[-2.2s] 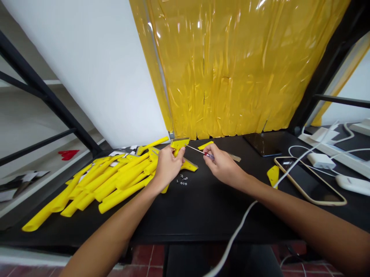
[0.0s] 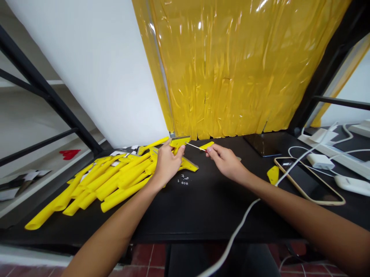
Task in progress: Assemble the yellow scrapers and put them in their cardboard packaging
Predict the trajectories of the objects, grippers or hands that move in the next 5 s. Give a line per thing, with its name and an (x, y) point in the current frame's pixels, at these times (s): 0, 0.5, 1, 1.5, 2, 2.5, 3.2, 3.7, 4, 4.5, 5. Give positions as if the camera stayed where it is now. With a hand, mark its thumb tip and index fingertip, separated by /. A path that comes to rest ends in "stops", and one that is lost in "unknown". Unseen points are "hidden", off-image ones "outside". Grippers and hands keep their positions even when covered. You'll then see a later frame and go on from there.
yellow scraper with fitted blade: (176, 149) (176, 149) (177, 150) (179, 151) (178, 149) (178, 148) (191, 149) (165, 138) (170, 157) (175, 157) (176, 154)
small screwdriver: (203, 150) (203, 150) (203, 151) (204, 152) (204, 151) (205, 155) (208, 146) (197, 173) (192, 177) (198, 167) (193, 183)
left hand: (184, 147)/(183, 153) (184, 147)/(182, 153) (186, 148)/(184, 153) (187, 149)/(186, 153) (186, 148)/(184, 155) (187, 146)/(185, 156) (193, 154)/(189, 143) (171, 139)/(171, 144) (184, 147)/(182, 149) (188, 150)/(185, 151) unknown
right hand: (207, 149)/(207, 157) (206, 150)/(205, 156) (206, 152)/(207, 157) (206, 154)/(207, 159) (206, 152)/(208, 162) (205, 154)/(211, 161) (202, 154)/(208, 160) (192, 178)/(188, 177) (186, 180)/(186, 180) (193, 171)/(192, 172) (189, 188)/(185, 187)

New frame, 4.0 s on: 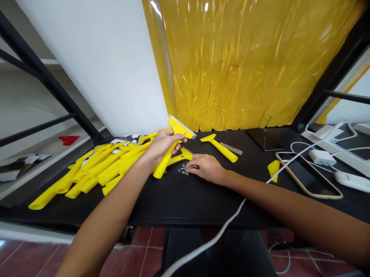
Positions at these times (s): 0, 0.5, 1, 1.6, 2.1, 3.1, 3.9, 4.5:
yellow scraper with fitted blade: (172, 145) (176, 146) (177, 143) (178, 140) (187, 145) (200, 149) (175, 135) (185, 145)
small screwdriver: (192, 167) (199, 157) (194, 173) (217, 143) (222, 142) (218, 139) (196, 167) (217, 142)
right hand: (186, 170)/(186, 170) (194, 161)/(193, 162) (189, 177)/(185, 176) (197, 152)/(197, 150) (203, 145)/(201, 146) (201, 144)/(202, 147) (193, 170)/(188, 169) (201, 144)/(200, 144)

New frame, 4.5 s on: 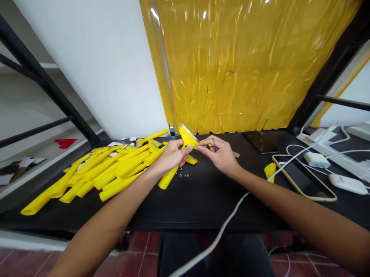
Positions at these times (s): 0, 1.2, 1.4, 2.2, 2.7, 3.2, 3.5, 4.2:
yellow scraper with fitted blade: (183, 148) (185, 150) (185, 148) (195, 140) (187, 149) (177, 154) stops
small screwdriver: (214, 145) (217, 142) (215, 144) (220, 139) (219, 136) (201, 142) (200, 142) (205, 141)
left hand: (194, 147)/(192, 150) (200, 150)/(195, 154) (198, 149)/(194, 154) (196, 154)/(203, 146) (192, 148)/(194, 143) (190, 141)/(185, 138) (189, 142)/(185, 139) (186, 142)/(183, 139)
right hand: (199, 148)/(198, 147) (198, 150)/(197, 147) (198, 151)/(194, 146) (202, 146)/(203, 150) (205, 139)/(196, 145) (206, 147)/(194, 142) (206, 148)/(194, 143) (208, 140)/(207, 140)

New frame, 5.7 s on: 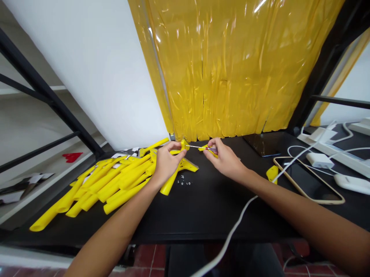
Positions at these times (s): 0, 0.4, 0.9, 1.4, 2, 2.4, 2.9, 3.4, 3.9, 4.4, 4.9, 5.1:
yellow scraper with fitted blade: (177, 163) (176, 164) (176, 163) (176, 164) (177, 164) (167, 155) (168, 157) hidden hidden hidden hidden hidden
small screwdriver: (206, 148) (205, 149) (205, 148) (203, 150) (203, 151) (215, 139) (219, 150) (214, 147) (207, 144) (215, 145) (230, 151) (224, 144)
yellow scraper handle: (204, 148) (204, 148) (204, 148) (204, 148) (204, 148) (204, 148) (216, 153) (204, 152) (200, 158) (175, 145) (177, 153) (179, 153)
metal scraper blade: hidden hidden hidden hidden hidden hidden hidden hidden hidden hidden (228, 158) (218, 146)
left hand: (186, 150)/(183, 148) (185, 150)/(182, 148) (185, 150)/(181, 148) (186, 150)/(183, 147) (186, 151)/(185, 148) (167, 152)/(170, 148) (161, 160)/(170, 157) (184, 153)/(182, 156) (194, 153)/(192, 156) (183, 146)/(183, 141) (186, 152)/(187, 150) (186, 154)/(188, 145)
right hand: (205, 151)/(207, 149) (205, 152)/(206, 149) (206, 150)/(207, 152) (206, 149)/(207, 157) (205, 149)/(209, 158) (216, 140)/(217, 144) (216, 155)/(220, 157) (206, 150)/(202, 158) (202, 150)/(204, 153) (211, 148)/(212, 155) (230, 162)/(233, 160) (218, 150)/(222, 149)

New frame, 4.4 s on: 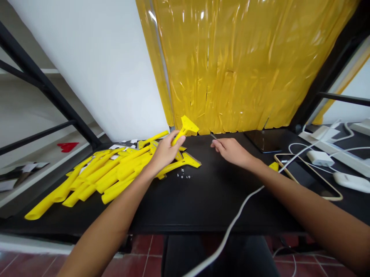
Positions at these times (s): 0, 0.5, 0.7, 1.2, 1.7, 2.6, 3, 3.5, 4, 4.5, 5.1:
small screwdriver: (216, 139) (231, 147) (225, 139) (212, 142) (206, 147) (205, 153) (206, 149) (194, 173) (195, 157) (206, 149) (279, 187)
yellow scraper handle: (178, 137) (180, 145) (182, 146) (185, 153) (177, 176) (174, 177) (165, 171) (159, 167) (160, 166) (169, 170) (167, 168)
metal scraper blade: hidden (228, 154) (220, 141) (204, 142) (198, 149) (195, 151) (184, 142) (178, 142) (179, 142) (188, 146) (184, 141)
left hand: (184, 139)/(184, 134) (187, 146)/(188, 143) (187, 148)/(189, 138) (193, 156)/(195, 148) (202, 150)/(199, 156) (200, 149)/(196, 156) (188, 140)/(185, 147) (182, 140)/(179, 147) (183, 142)/(180, 147) (192, 146)/(190, 154) (189, 144)/(185, 149)
right hand: (213, 143)/(212, 150) (230, 157)/(234, 156) (219, 145)/(223, 144) (204, 147)/(209, 148) (198, 152)/(199, 153) (197, 158)/(197, 157) (197, 159)/(195, 159) (189, 178)/(186, 177) (193, 156)/(192, 162) (194, 155)/(194, 157) (276, 185)/(271, 178)

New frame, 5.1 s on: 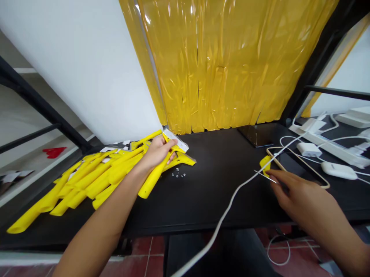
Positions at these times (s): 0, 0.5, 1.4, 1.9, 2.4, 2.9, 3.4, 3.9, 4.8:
small screwdriver: (271, 179) (263, 185) hidden hidden hidden (200, 137) (198, 143) (196, 152) (196, 144)
yellow scraper handle: (157, 169) (156, 169) (155, 170) (154, 170) (158, 173) (160, 173) (162, 173) (163, 175) (166, 170)
metal scraper blade: (176, 140) (174, 140) (174, 140) (173, 141) (179, 144) (174, 142) (177, 141) (175, 140) (189, 143)
yellow blade cover plate: (266, 165) (264, 163) hidden hidden (239, 131) (180, 139) (184, 143) (182, 148) (185, 149)
left hand: (180, 142)/(177, 148) (179, 142)/(178, 145) (178, 141)/(175, 149) (179, 141)/(177, 148) (182, 144)/(181, 150) (184, 143)/(184, 147) (183, 145)/(184, 149) (184, 150)/(187, 155) (191, 151)/(188, 149)
right hand: (268, 177)/(262, 172) (258, 182)/(261, 172) unknown

